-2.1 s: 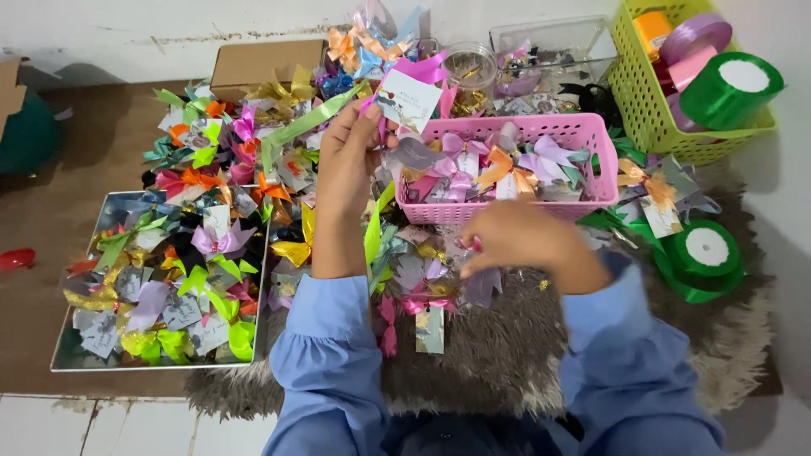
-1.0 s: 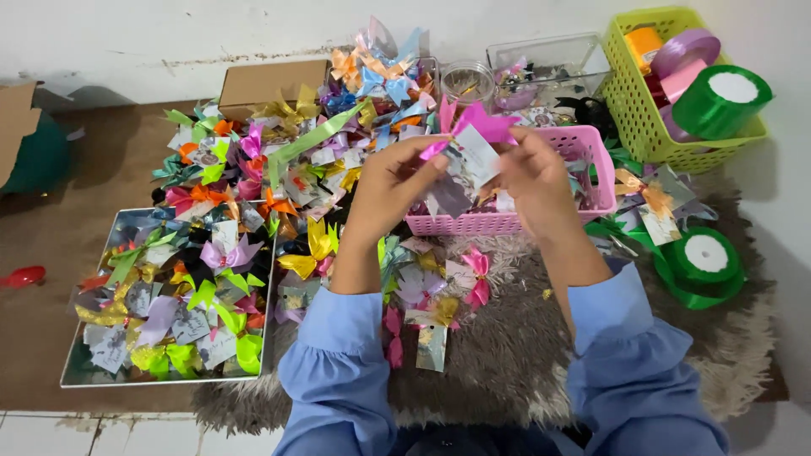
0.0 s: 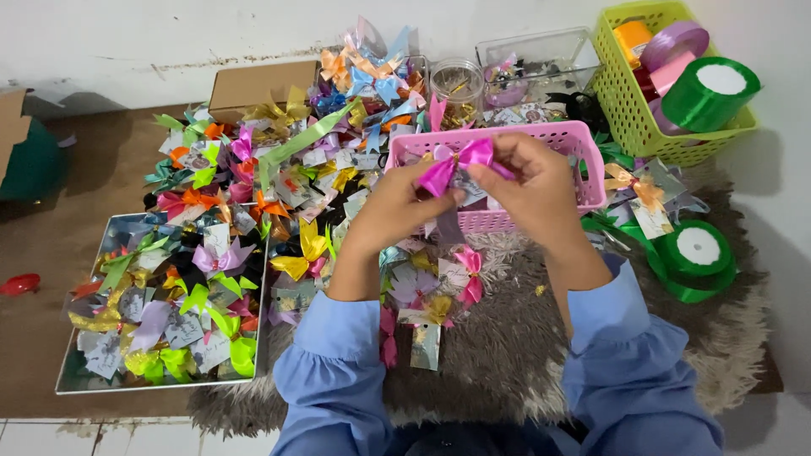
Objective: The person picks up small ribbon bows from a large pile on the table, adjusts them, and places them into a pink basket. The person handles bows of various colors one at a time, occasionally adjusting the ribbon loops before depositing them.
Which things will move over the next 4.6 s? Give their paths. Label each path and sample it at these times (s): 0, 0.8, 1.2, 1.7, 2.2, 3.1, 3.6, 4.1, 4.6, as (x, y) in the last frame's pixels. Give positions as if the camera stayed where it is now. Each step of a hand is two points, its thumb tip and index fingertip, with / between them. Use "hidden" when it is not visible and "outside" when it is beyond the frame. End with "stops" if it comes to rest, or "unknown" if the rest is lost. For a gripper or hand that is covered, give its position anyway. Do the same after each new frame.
magenta bow with tag: (459, 165) (656, 147) (652, 194) stops
silver-grey bow with tag: (450, 218) (440, 173) (474, 169) (460, 154) (465, 169) (531, 167) (640, 179) stops
light blue bow with tag: hidden hidden hidden hidden hidden hidden hidden (391, 243) (424, 176)
left hand: (458, 200)/(454, 195) (406, 172)/(431, 131) (460, 180)/(454, 145) (470, 178)/(454, 138) (470, 185)/(465, 171) (451, 190)/(452, 152) (365, 186)/(350, 177) (360, 151)/(366, 155) (416, 186)/(416, 165)
right hand: (468, 171)/(475, 149) (656, 139)/(683, 132) (496, 194)/(499, 140) (470, 172)/(482, 149) (485, 155)/(485, 154) (566, 142)/(557, 132) (500, 222)/(480, 195) (402, 244)/(396, 234) (433, 203)/(428, 193)

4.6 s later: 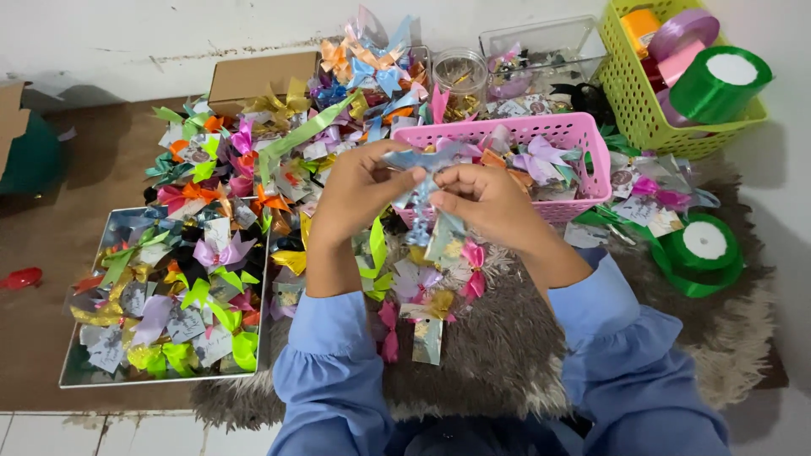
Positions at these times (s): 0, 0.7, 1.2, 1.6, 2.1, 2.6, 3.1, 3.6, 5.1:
light blue bow with tag: (427, 168) (426, 197) (419, 218) (418, 210) (421, 194) (433, 167) (657, 39) hidden hidden
left hand: (419, 179)/(419, 158) (419, 211)/(421, 180) (412, 225)/(409, 206) (411, 203)/(412, 185) (413, 189)/(418, 175) (424, 179)/(428, 163) (359, 149)/(363, 148) (354, 202)/(361, 196) (464, 159)/(460, 139)
right hand: (436, 197)/(431, 186) (427, 221)/(424, 217) (424, 235)/(429, 238) (421, 210)/(429, 202) (440, 189)/(436, 192) (448, 184)/(451, 169) (674, 67)/(669, 73) (629, 97)/(634, 89) (476, 187)/(489, 141)

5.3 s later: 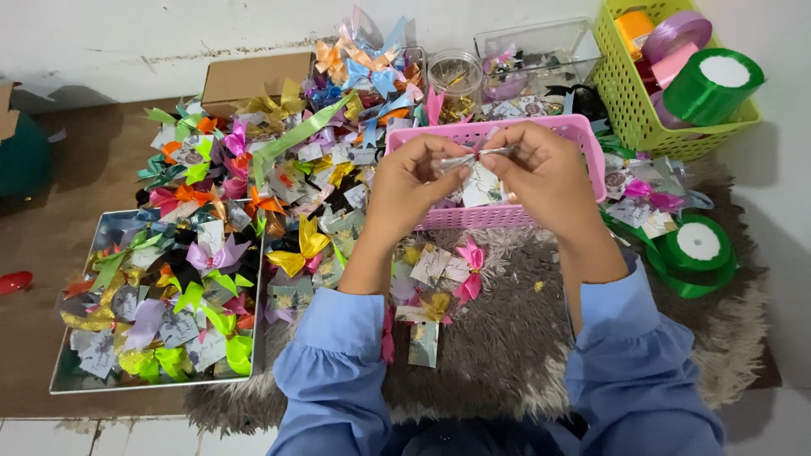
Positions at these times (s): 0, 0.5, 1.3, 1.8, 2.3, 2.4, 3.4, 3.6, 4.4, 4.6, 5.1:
narrow white bow with tag: (476, 165) (472, 172) (475, 181) (573, 137) (566, 139) (562, 129) hidden hidden hidden hidden hidden
wide white bow with tag: hidden hidden hidden hidden hidden hidden (417, 141) (459, 160) (511, 160) hidden hidden
left hand: (469, 176)/(464, 150) (467, 177)/(458, 154) (472, 179)/(470, 159) (363, 139)/(363, 127) (328, 164)/(327, 154) (323, 166)/(323, 157) (410, 158)/(411, 172) (451, 181)/(454, 188) (334, 177)/(335, 169) (378, 179)/(364, 153) (349, 163)/(338, 157)
right hand: (485, 161)/(490, 146) (492, 153)/(484, 155) (487, 164)/(486, 155) (589, 113)/(594, 95) (581, 122)/(585, 115) (580, 118)/(586, 111) (490, 163)/(478, 146) (468, 179)/(472, 149) (485, 185)/(490, 189) (483, 174)/(494, 181) (485, 154)/(486, 160)

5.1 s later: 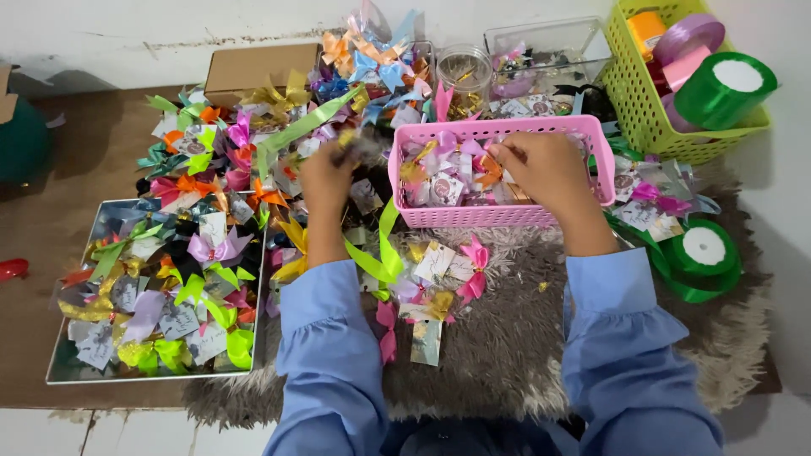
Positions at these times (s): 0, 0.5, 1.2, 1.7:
small gold bow: (352, 143) (401, 121) (485, 151) (503, 162)
white paper tag: (369, 151) (444, 128) (666, 178) (683, 175)
left hand: (357, 157)/(345, 150) (425, 145)/(413, 126) (503, 180)/(482, 145) (503, 188)/(505, 176)
right hand: (497, 151)/(498, 158) (489, 151)/(494, 121) (631, 149)/(645, 137) (517, 195)/(510, 174)

